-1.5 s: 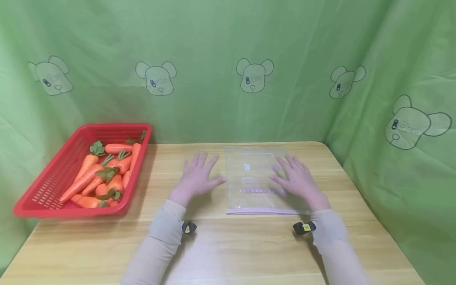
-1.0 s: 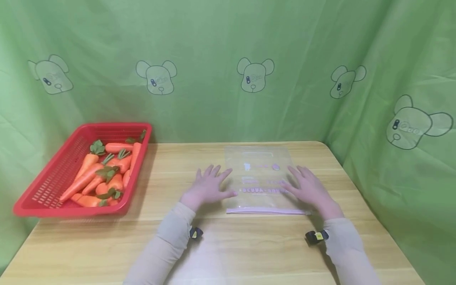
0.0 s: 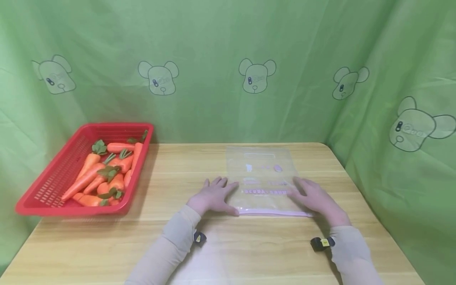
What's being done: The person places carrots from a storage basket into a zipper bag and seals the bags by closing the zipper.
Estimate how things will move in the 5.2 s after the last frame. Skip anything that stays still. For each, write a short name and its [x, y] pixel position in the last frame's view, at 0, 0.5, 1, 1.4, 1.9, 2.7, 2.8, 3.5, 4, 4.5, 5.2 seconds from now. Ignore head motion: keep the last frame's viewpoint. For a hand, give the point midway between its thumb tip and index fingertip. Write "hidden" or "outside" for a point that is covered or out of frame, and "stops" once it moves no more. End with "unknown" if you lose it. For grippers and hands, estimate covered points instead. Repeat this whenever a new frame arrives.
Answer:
clear plastic zipper bag: [264, 180] [265, 180] [266, 181] [268, 180] [269, 176] [269, 158] [268, 157] [251, 150] [243, 151] [233, 150] [227, 148]
right hand: [302, 183] [304, 180] [309, 174] [310, 174] [312, 165] [301, 140] [300, 137] [270, 125] [258, 127] [246, 144] [245, 155]

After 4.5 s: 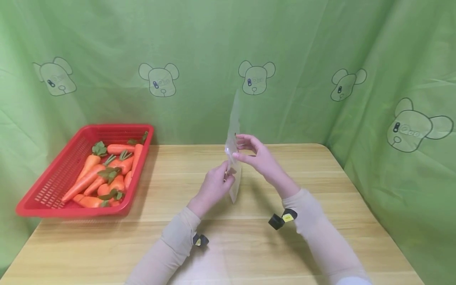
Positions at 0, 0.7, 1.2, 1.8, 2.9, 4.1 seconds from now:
clear plastic zipper bag: [233, 150] [227, 148] [229, 157] [231, 154] [278, 156] [264, 160]
left hand: [244, 169] [243, 165] [244, 161] [249, 154] [259, 157] [236, 158]
right hand: [246, 145] [245, 156] [257, 150] [272, 137] [322, 128] [303, 134]

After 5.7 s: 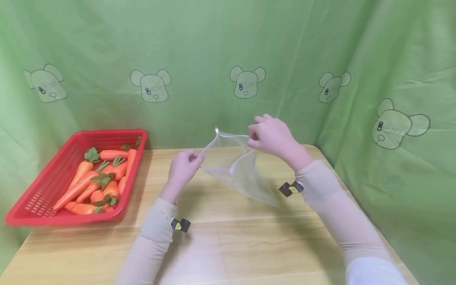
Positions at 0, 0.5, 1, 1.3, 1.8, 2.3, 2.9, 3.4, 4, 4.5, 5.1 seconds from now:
clear plastic zipper bag: [239, 166] [237, 162] [235, 159] stops
left hand: [214, 158] [204, 157] [183, 157] [170, 153] [150, 144] [139, 135] [138, 134] [141, 141] [141, 150] [143, 151] [142, 147]
right hand: [265, 141] [252, 141] [248, 138] [249, 137] [251, 136] stops

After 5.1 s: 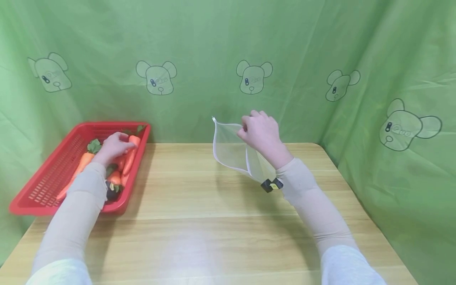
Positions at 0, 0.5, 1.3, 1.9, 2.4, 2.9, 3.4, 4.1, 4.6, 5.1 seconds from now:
orange carrot with green leaves: [131, 154] [126, 144] [116, 129] [114, 112] [126, 108] [156, 114] [187, 123] [212, 138] [238, 156] [262, 164]
left hand: [145, 141] [136, 131] [119, 119] [113, 105] [122, 100] [152, 107] [184, 116] [209, 128] [215, 136] [206, 133]

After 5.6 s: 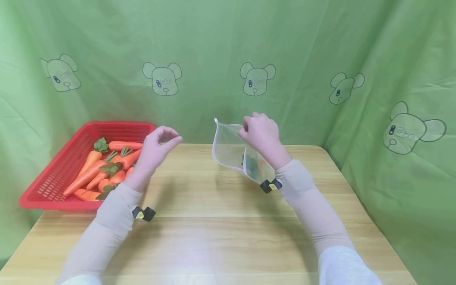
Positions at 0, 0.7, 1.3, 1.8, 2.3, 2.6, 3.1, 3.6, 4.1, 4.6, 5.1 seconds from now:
orange carrot with green leaves: [118, 178] [118, 178] [118, 178] [119, 177] [115, 175] [110, 171] [105, 159] [111, 146] [125, 136] [140, 130] [161, 127]
left hand: [191, 136] [152, 151] [137, 169] [133, 175] [125, 172] [118, 168] [109, 159] [113, 149] [124, 138] [138, 132] [156, 128]

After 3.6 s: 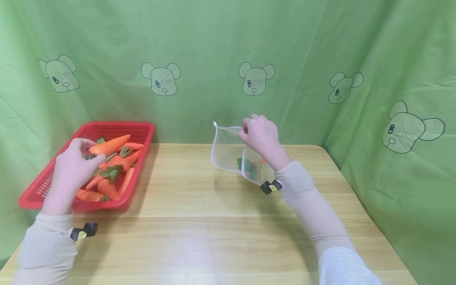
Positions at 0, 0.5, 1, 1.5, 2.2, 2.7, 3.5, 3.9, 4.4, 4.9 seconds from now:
orange carrot with green leaves: [110, 146] [123, 136] [138, 130] [159, 127] [199, 142] [210, 148] [212, 155] [218, 160] [239, 166] [246, 162]
left hand: [112, 149] [123, 138] [136, 132] [155, 128] [196, 137] [212, 145] [215, 151] [217, 153] [211, 147] [195, 145]

